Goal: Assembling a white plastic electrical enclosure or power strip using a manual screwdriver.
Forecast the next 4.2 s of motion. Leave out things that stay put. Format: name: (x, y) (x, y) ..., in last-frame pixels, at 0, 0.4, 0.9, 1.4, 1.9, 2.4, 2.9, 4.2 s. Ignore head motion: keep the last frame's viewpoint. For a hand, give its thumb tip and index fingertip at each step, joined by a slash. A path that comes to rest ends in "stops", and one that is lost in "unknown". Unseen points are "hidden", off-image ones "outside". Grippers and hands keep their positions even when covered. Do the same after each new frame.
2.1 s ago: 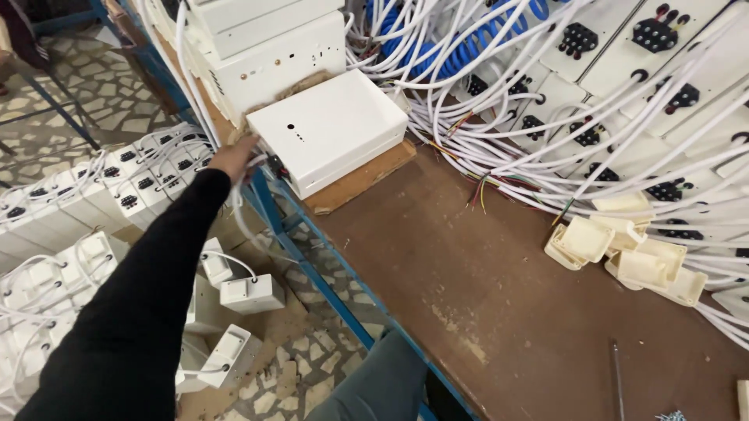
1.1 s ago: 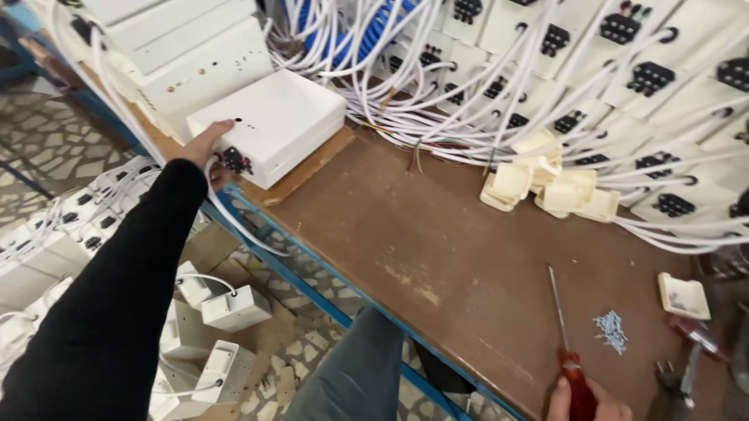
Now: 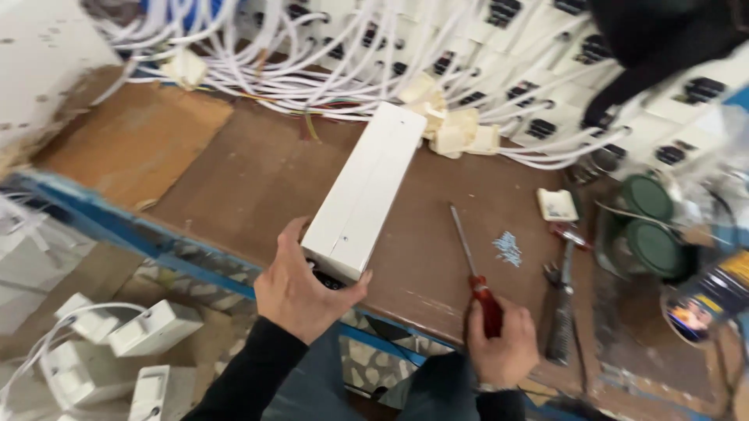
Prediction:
white rectangular electrical enclosure: (365, 191) (402, 201) (405, 204) (408, 204) (403, 203) (406, 201) (414, 197) (394, 235)
left hand: (364, 275)/(302, 220) (404, 297)/(364, 229) (398, 295)/(362, 243) (400, 295)/(368, 242) (395, 296)/(363, 239) (382, 303)/(362, 246) (385, 296)/(376, 253) (354, 273)/(355, 257)
right hand: (479, 302)/(497, 296) (485, 312)/(507, 301) outside outside outside (645, 276)/(677, 273) (448, 297)/(439, 282) (450, 265)/(459, 243)

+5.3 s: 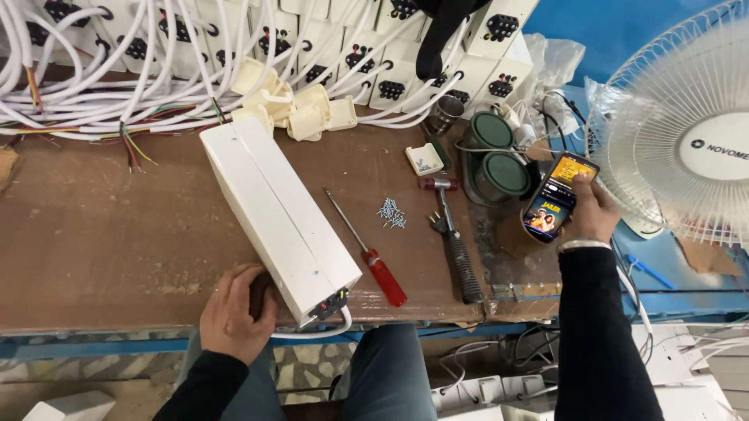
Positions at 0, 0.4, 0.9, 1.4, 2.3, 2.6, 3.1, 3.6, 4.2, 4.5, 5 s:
red-handled screwdriver: (365, 249) (365, 249) (365, 249) (365, 249) (359, 250) (360, 249) (381, 304) (385, 313) (378, 289) (384, 268) (373, 257)
cream plastic terminal cover: (309, 111) (309, 111) (309, 111) (309, 111) (309, 111) (309, 111) (309, 111) (327, 113) (244, 268) (271, 358) (343, 377)
left hand: (269, 293)/(258, 268) (270, 294)/(259, 268) (267, 296)/(258, 270) (264, 293)/(256, 271) (280, 354)/(255, 317) (255, 332)/(236, 309) (276, 91)/(277, 82) (337, 116)/(333, 95) (234, 291)/(223, 220) (275, 369)/(275, 333) (316, 337)/(346, 350)
right hand: (580, 175)/(578, 171) (566, 179)/(570, 176) (565, 180)/(572, 175) (499, 234)/(504, 227) (368, 270)/(379, 248) (359, 273)/(368, 252) (389, 322)/(390, 300) (397, 331)/(401, 313) (380, 315)/(387, 284) (396, 287)/(409, 266) (360, 391)/(353, 358)

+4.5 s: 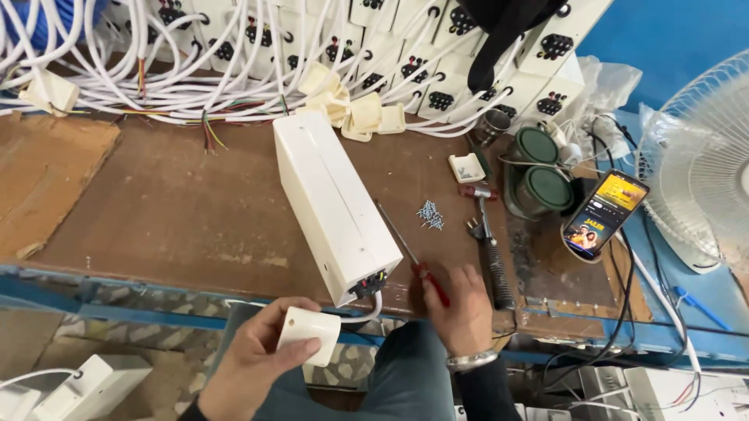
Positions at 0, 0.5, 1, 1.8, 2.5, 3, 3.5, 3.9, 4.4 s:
white rectangular electrical enclosure: (335, 207) (335, 207) (335, 207) (335, 207) (335, 207) (336, 177) (334, 173) (328, 195) (331, 186)
cream plastic terminal cover: (309, 334) (372, 361) hidden hidden hidden hidden hidden hidden hidden
left hand: (312, 344)/(313, 312) (349, 322)/(375, 338) (346, 318)/(360, 314) (317, 344)/(325, 335) (332, 350)/(338, 343) (356, 300)/(309, 233) (346, 292)/(306, 226) (344, 300)/(302, 235) (331, 289)/(300, 232)
right hand: (428, 283)/(441, 264) (389, 373)/(384, 343) (388, 311)/(389, 298) (573, 216)/(609, 212) (598, 224)/(594, 221) unknown

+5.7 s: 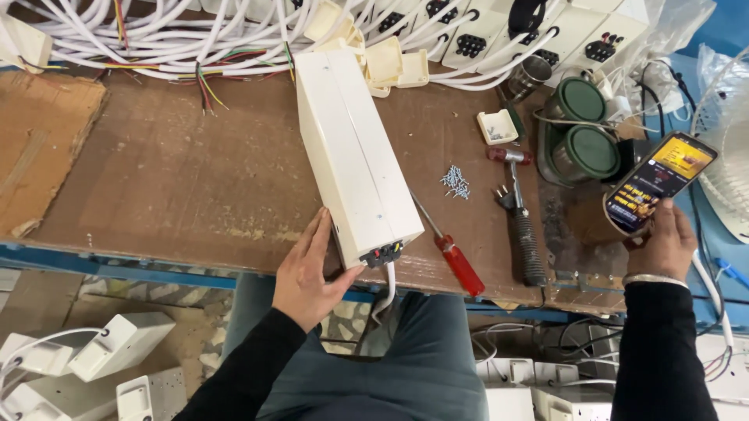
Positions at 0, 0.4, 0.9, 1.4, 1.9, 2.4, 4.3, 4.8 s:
left hand: (358, 267)/(323, 208) (358, 267)/(322, 209) (359, 267)/(322, 209) (363, 263)/(325, 209) (362, 263)/(326, 209) (363, 264)/(328, 209) outside unknown
right hand: (668, 202)/(658, 198) (661, 204)/(654, 207) (660, 203)/(655, 200) (650, 205)/(649, 201) (645, 206)/(648, 196) (645, 205)/(651, 196) (447, 253)/(461, 242) (450, 254)/(467, 241)

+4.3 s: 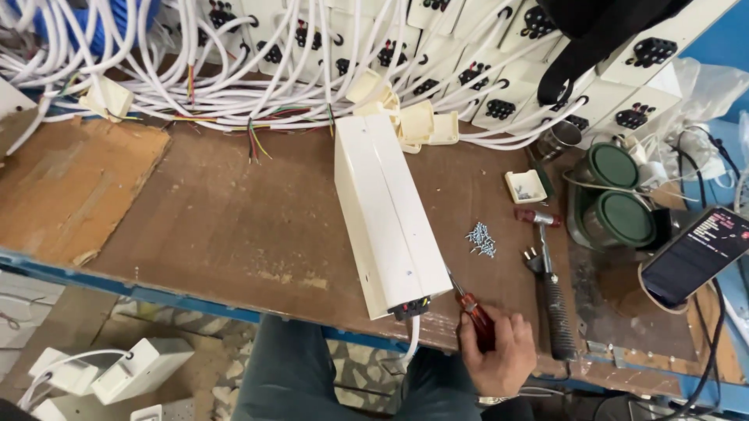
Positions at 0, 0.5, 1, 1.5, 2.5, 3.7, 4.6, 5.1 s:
red-handled screwdriver: (463, 297) (467, 295) (464, 292) (467, 293) (463, 316) outside outside outside
cream plastic terminal cover: (415, 123) (415, 123) (415, 123) (436, 134) (349, 414) (377, 383) (340, 374) (338, 368)
right hand: (468, 316)/(482, 307) (471, 317)/(488, 306) (470, 320)/(485, 306) (475, 321)/(490, 305) (468, 342)/(481, 333) outside outside outside

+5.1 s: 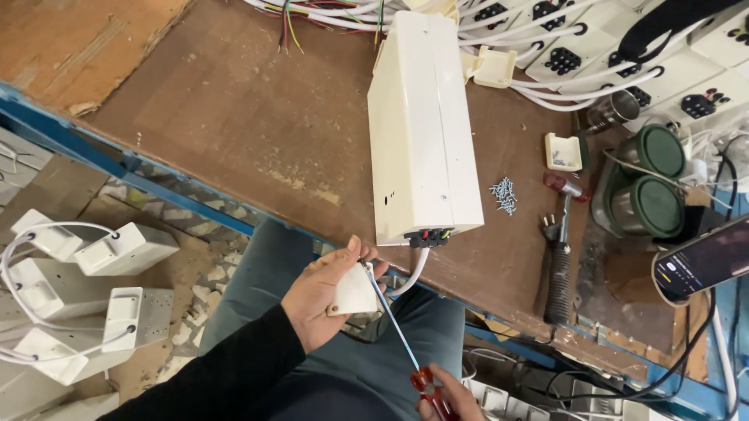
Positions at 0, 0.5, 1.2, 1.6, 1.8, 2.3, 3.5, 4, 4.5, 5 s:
red-handled screwdriver: (418, 371) (407, 376) (426, 375) (405, 379) (406, 375) (414, 376) (411, 389) (423, 385) (433, 383) (458, 397)
cream plastic terminal cover: (355, 290) (357, 287) (366, 296) (353, 301) (361, 312) (338, 311) (340, 278) (366, 283) (377, 275) (438, 267)
left hand: (350, 241)/(367, 254) (368, 272)/(373, 254) (367, 248)/(377, 264) (359, 258)/(372, 271) (361, 265)/(375, 276) (336, 289)/(353, 274) (349, 293)/(355, 279) (361, 284)/(370, 283) (388, 286)/(382, 275) (451, 274)/(441, 260)
right hand: (422, 401)/(437, 370) (420, 406)/(426, 377) (430, 396)/(438, 366) (414, 392)/(412, 366) (411, 389)/(407, 369) (412, 396)/(423, 370) (411, 410)/(423, 383) (418, 407)/(436, 371) (431, 406)/(445, 376) outside/(466, 392)

